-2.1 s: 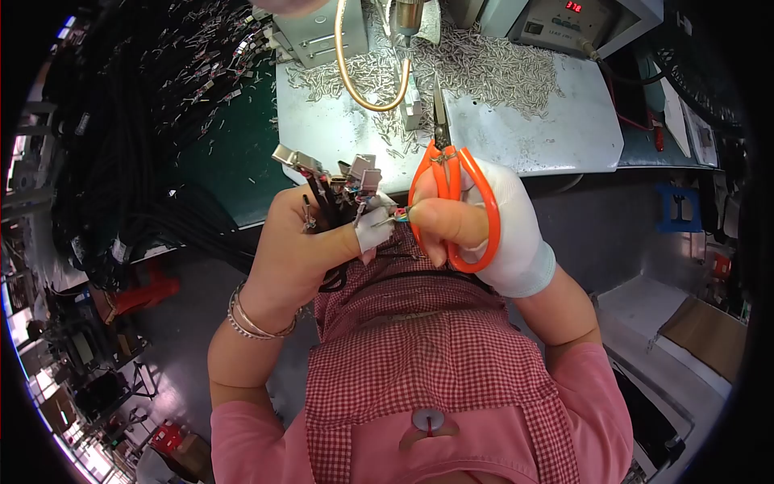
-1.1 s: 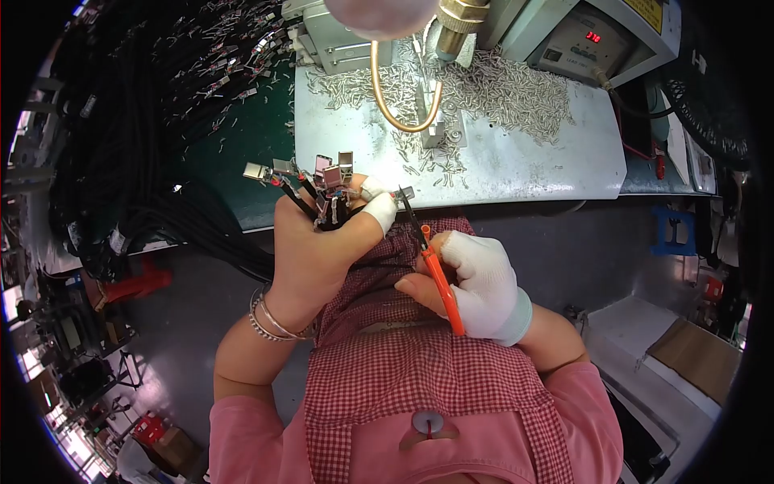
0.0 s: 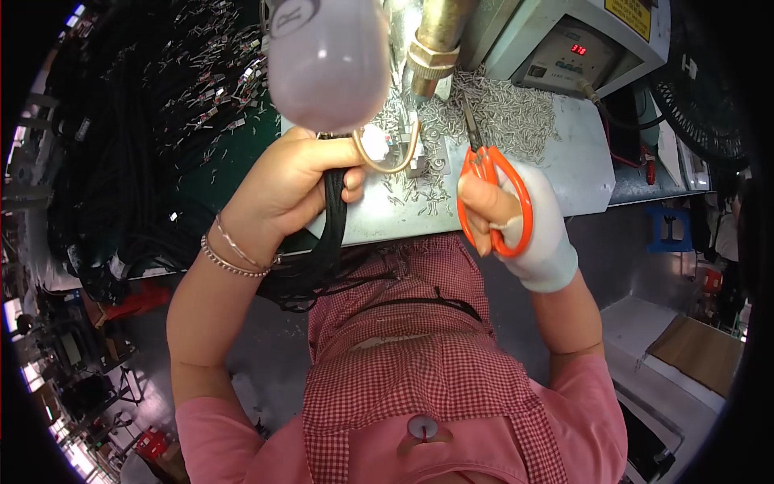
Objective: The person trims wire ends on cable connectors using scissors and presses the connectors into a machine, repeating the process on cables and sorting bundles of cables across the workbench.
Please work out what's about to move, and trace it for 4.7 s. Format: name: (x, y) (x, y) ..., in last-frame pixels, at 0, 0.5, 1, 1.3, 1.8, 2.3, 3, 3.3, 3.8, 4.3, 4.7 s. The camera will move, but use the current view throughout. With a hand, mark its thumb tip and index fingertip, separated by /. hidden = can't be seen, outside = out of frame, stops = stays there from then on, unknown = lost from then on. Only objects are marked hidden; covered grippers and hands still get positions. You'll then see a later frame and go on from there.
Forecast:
orange-handled scissors: (484, 175) (449, 119) (453, 123) (457, 124) (480, 152) (423, 211) (441, 231) (417, 291) (418, 291) (416, 277) (478, 219)
bunch of black cables with metal connectors: (334, 188) (336, 202) (329, 222) (328, 222) (314, 183) (350, 282) (328, 274) (312, 252) (316, 258) (318, 241) (323, 195)
left hand: (375, 143)/(379, 147) (392, 134)/(387, 120) (400, 132)/(386, 142) (402, 132)/(392, 131) (331, 134)/(358, 133) (399, 307)/(396, 292) (382, 261)/(373, 248) (368, 241)/(359, 239) (367, 243)/(360, 238) (363, 231)/(355, 228) (368, 182)/(369, 188)
right hand: (461, 190)/(472, 211) (428, 121)/(425, 144) (429, 129)/(420, 142) (426, 127)/(423, 145) (449, 170)/(455, 169) (401, 239)/(406, 230) (417, 263)/(424, 262) (389, 326)/(427, 291) (390, 325)/(411, 318) (387, 315)/(414, 300) (454, 242)/(463, 256)

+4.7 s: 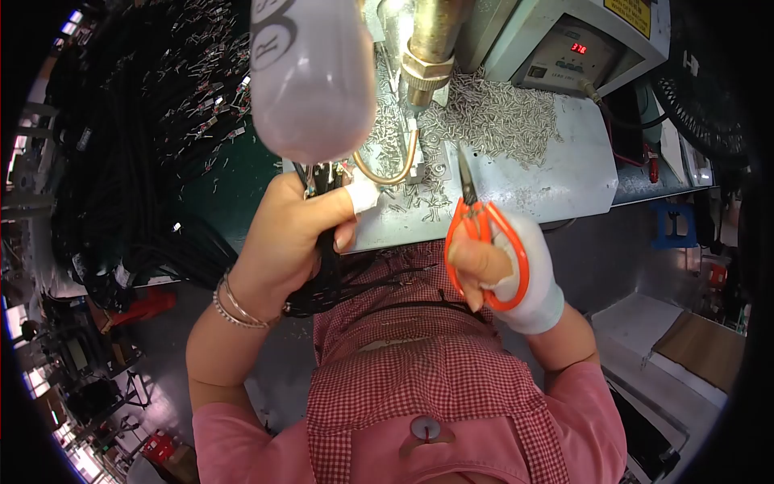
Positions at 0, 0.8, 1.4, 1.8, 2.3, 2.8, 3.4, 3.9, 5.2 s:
orange-handled scissors: (478, 227) (449, 127) (448, 128) (460, 173) (447, 215) (438, 234) (425, 231) (419, 253) (405, 289)
bunch of black cables with metal connectors: (323, 206) (332, 220) (333, 227) (348, 211) (334, 252) (321, 272) (316, 279) (318, 272) (310, 256)
left hand: (367, 192)/(369, 197) (388, 147)/(380, 143) (390, 144)/(381, 138) (389, 204)/(395, 205) (375, 248)/(382, 248) (364, 265)/(374, 254) (363, 287)/(365, 271) (360, 272)/(362, 263) (361, 243)/(358, 229)
right hand: (454, 252)/(463, 264) (426, 134)/(428, 154) (426, 133)/(423, 149) (435, 190)/(437, 194) (419, 237)/(422, 237) (409, 257)/(420, 257) (394, 268)/(392, 262) (394, 276)/(413, 270) (376, 325)/(413, 295)

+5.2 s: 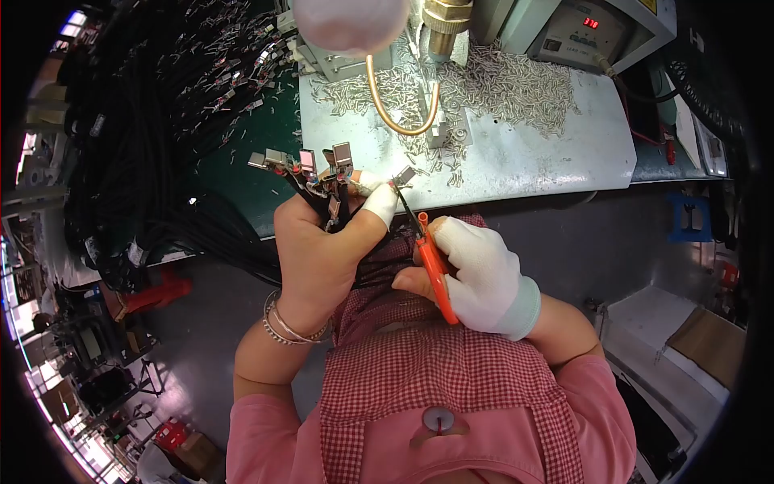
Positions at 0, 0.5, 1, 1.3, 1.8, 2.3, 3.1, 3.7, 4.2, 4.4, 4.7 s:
orange-handled scissors: (428, 252) (473, 223) (472, 84) (467, 85) (474, 89) (471, 87) (477, 81) (473, 83) (475, 192) (453, 218) (454, 228)
bunch of black cables with metal connectors: (330, 214) (335, 187) (365, 149) (356, 167) (354, 160) (352, 165) (349, 162) (356, 163) (347, 228) (358, 272) (363, 283)
left hand: (383, 200)/(380, 187) (380, 178)/(378, 188) (413, 105)/(407, 87) (409, 98)/(403, 75) (433, 88)/(421, 83) (423, 95)/(421, 72) (424, 94)/(412, 86) (412, 99)/(411, 83) (394, 226)/(393, 208) (399, 259)/(391, 247) (397, 282)/(398, 256)
right hand: (398, 290)/(436, 260) (439, 251)/(461, 258) (450, 91)/(454, 116) (444, 87)/(446, 113) (446, 94)/(448, 116) (443, 88)/(446, 111) (442, 88)/(456, 116) (446, 91)/(451, 116) (452, 218)/(454, 221) (431, 242)/(436, 247) (429, 256)/(434, 258)

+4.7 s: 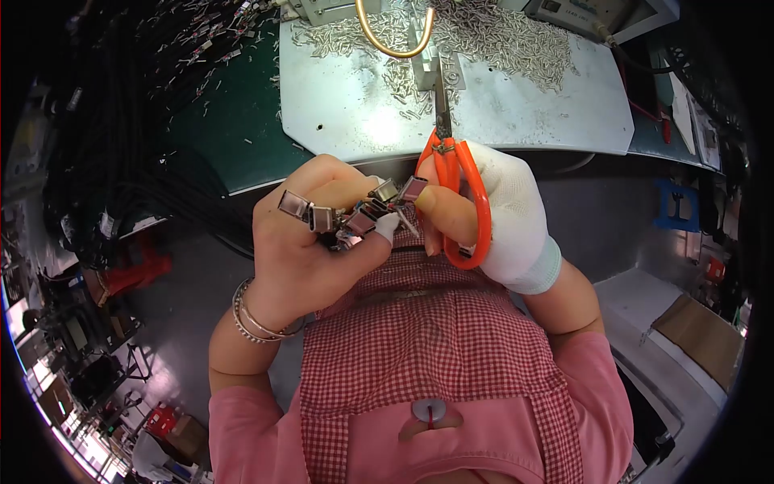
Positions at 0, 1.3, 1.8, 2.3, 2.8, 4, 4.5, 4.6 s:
orange-handled scissors: (447, 165) (450, 149) (427, 222) (438, 223) (439, 210) (471, 25) (470, 19) (466, 22)
bunch of black cables with metal connectors: (341, 230) (320, 201) (303, 184) (300, 182) (312, 165) (315, 127) (313, 122) (317, 121)
left hand: (381, 231)/(382, 198) (386, 185)/(381, 173) (373, 163)/(361, 159) (373, 158)/(349, 155) (373, 149)/(364, 139) (408, 33)/(390, 32) (403, 34)/(397, 34) (398, 30)/(391, 42)
right hand: (419, 195)/(425, 201) (424, 163)/(420, 182) (394, 257)/(432, 237) (406, 273)/(440, 244) (403, 256)/(441, 233) (441, 35)/(439, 53) (440, 24)/(438, 50) (438, 28)/(433, 48)

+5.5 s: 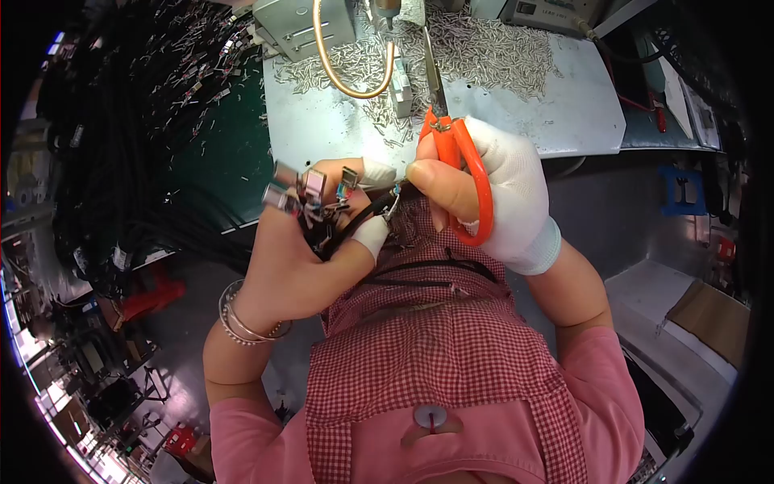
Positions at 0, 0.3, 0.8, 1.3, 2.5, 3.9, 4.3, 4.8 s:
orange-handled scissors: (446, 143) (447, 160) (439, 215) (418, 227) (419, 194) (530, 162) (420, 226) (416, 222)
bunch of black cables with metal connectors: (327, 232) (354, 246) (295, 199) (300, 195) (298, 187) (310, 178) (284, 184) (290, 186)
left hand: (381, 227)/(376, 187) (366, 230)/(376, 186) (347, 176)/(352, 168) (360, 178)/(353, 167) (282, 162)/(357, 156) (325, 143)/(364, 150) (334, 156)/(332, 162) (341, 168)/(336, 172)
right hand: (415, 175)/(420, 178) (428, 170)/(438, 203) (409, 251)/(440, 225) (398, 256)/(443, 235) (401, 223)/(442, 196) (490, 179)/(502, 183) (410, 243)/(447, 225) (397, 240)/(431, 231)

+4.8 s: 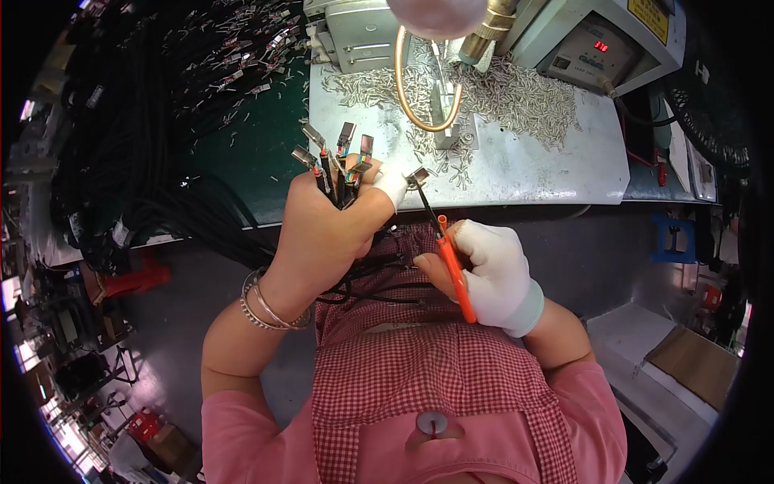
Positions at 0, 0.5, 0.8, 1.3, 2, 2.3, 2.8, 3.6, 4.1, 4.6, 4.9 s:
orange-handled scissors: (445, 248) (450, 251) (455, 253) (462, 248) (445, 246) (456, 245) (500, 95) (493, 91) (488, 94) (542, 151) (494, 195)
bunch of black cables with metal connectors: (336, 196) (339, 203) (338, 205) (346, 211) (338, 196) (343, 182) (351, 165) (342, 179) (345, 175) (289, 183) (407, 250)
left hand: (389, 189)/(383, 192) (400, 199)/(385, 188) (409, 199)/(390, 185) (397, 201)/(382, 188) (391, 196)/(378, 186) (399, 190)/(383, 192) (419, 83)/(414, 84) (439, 100)/(426, 86) (443, 89)/(437, 82) (324, 146)/(315, 188) (458, 272)/(443, 263)
right hand: (425, 262)/(457, 257) (427, 272)/(454, 267) (429, 277)/(449, 270) (433, 273)/(457, 278) (424, 269)/(453, 263) (430, 282)/(454, 280) (483, 95)/(488, 124) (458, 83)/(462, 118) (461, 89)/(460, 116) (534, 140)/(541, 151) (462, 219)/(476, 215)

